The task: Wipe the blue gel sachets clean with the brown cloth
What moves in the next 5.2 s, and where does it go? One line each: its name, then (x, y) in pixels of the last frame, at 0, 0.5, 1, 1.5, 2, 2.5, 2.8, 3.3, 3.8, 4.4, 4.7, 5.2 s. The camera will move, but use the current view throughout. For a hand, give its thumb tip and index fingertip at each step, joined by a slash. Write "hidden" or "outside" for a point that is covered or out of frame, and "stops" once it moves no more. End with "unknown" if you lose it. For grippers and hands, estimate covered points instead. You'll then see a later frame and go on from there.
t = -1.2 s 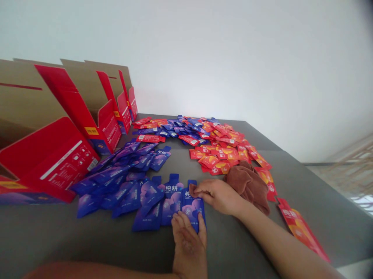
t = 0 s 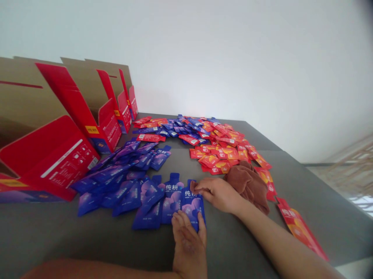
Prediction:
small brown wiping cloth: (194, 187) (192, 188) (185, 206) (185, 209) (190, 194) (192, 190) (188, 201) (185, 207) (185, 208) (185, 208) (194, 187) (193, 187)
right hand: (200, 194)/(195, 195) (199, 195)/(193, 196) (195, 212)/(190, 215) (195, 215)/(190, 218) (198, 203)/(192, 205) (199, 197)/(193, 199) (197, 206)/(191, 209) (196, 213)/(190, 216) (196, 214)/(189, 217) (196, 214)/(189, 217) (200, 195)/(194, 196) (199, 193)/(192, 193)

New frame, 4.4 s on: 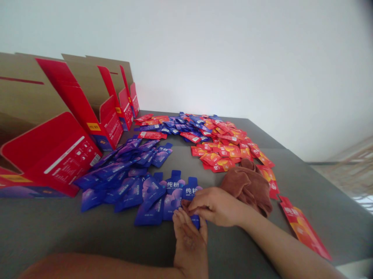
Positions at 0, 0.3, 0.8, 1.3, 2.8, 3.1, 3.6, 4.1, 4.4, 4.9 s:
small brown wiping cloth: (186, 205) (194, 185) (194, 184) (195, 184) (185, 206) (196, 184) (192, 190) (188, 198) (190, 191) (192, 188)
right hand: (196, 211)/(190, 214) (201, 192)/(195, 193) (200, 191)/(193, 191) (200, 191)/(194, 191) (196, 216)/(190, 219) (201, 191)/(196, 192) (199, 197)/(192, 198) (197, 204)/(190, 206) (198, 200)/(191, 201) (199, 197)/(192, 198)

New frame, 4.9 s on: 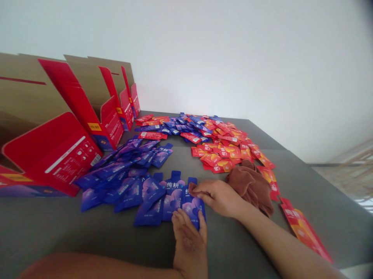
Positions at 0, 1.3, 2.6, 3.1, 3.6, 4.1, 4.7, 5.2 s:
small brown wiping cloth: (192, 189) (188, 203) (187, 203) (187, 204) (190, 194) (191, 191) stops
right hand: (199, 198)/(192, 198) (201, 210)/(189, 209) (201, 207)/(187, 209) (201, 209)/(187, 210) (201, 203)/(188, 202) (202, 199)/(189, 197) stops

